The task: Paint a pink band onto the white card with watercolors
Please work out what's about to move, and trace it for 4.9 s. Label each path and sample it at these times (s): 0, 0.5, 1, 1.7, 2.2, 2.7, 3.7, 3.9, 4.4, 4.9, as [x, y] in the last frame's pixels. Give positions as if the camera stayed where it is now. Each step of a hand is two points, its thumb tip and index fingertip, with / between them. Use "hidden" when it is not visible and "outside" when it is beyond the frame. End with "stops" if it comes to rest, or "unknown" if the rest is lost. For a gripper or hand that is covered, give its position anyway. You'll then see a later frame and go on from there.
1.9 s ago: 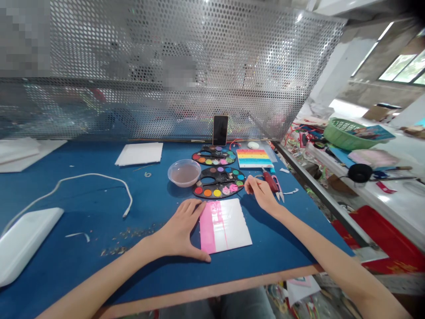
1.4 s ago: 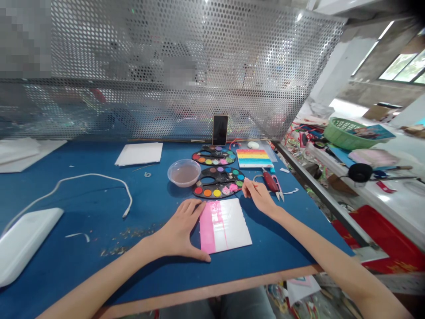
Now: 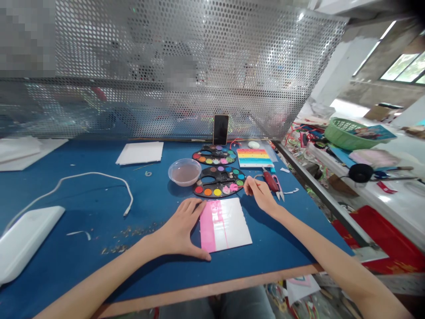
thin red paintbrush: [247, 183] [247, 184] [231, 206] [231, 208] stops
right hand: [248, 177]/[247, 193] [247, 178]/[248, 194] [234, 191]/[236, 214] [233, 191]/[236, 214] [234, 192]/[235, 216] stops

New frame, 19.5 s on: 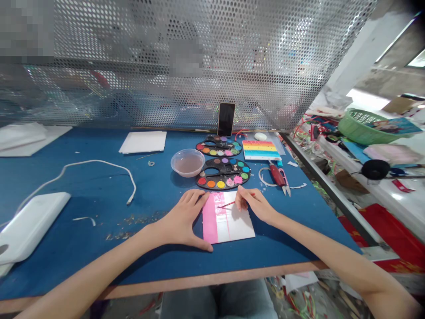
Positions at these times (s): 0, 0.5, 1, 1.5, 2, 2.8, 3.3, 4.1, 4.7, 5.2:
thin red paintbrush: [236, 201] [236, 199] [233, 202] [236, 204] [235, 206] [251, 180] stops
right hand: [238, 185]/[240, 209] [239, 185]/[239, 208] [236, 188]/[236, 211] [238, 187]/[242, 213] [238, 190]/[240, 215] [250, 176]/[255, 193] stops

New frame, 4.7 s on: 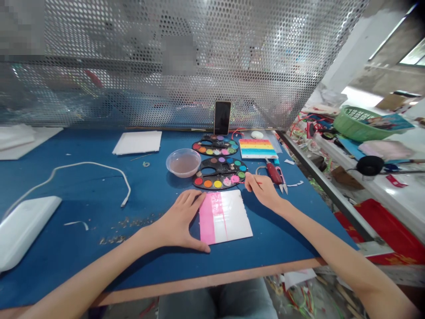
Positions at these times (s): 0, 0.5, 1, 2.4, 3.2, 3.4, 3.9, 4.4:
thin red paintbrush: [248, 179] [248, 179] [249, 178] [253, 177] [230, 205] stops
right hand: [247, 174]/[251, 192] [246, 175]/[250, 192] [247, 173]/[252, 191] [256, 170]/[251, 190] [232, 190]/[234, 212] stops

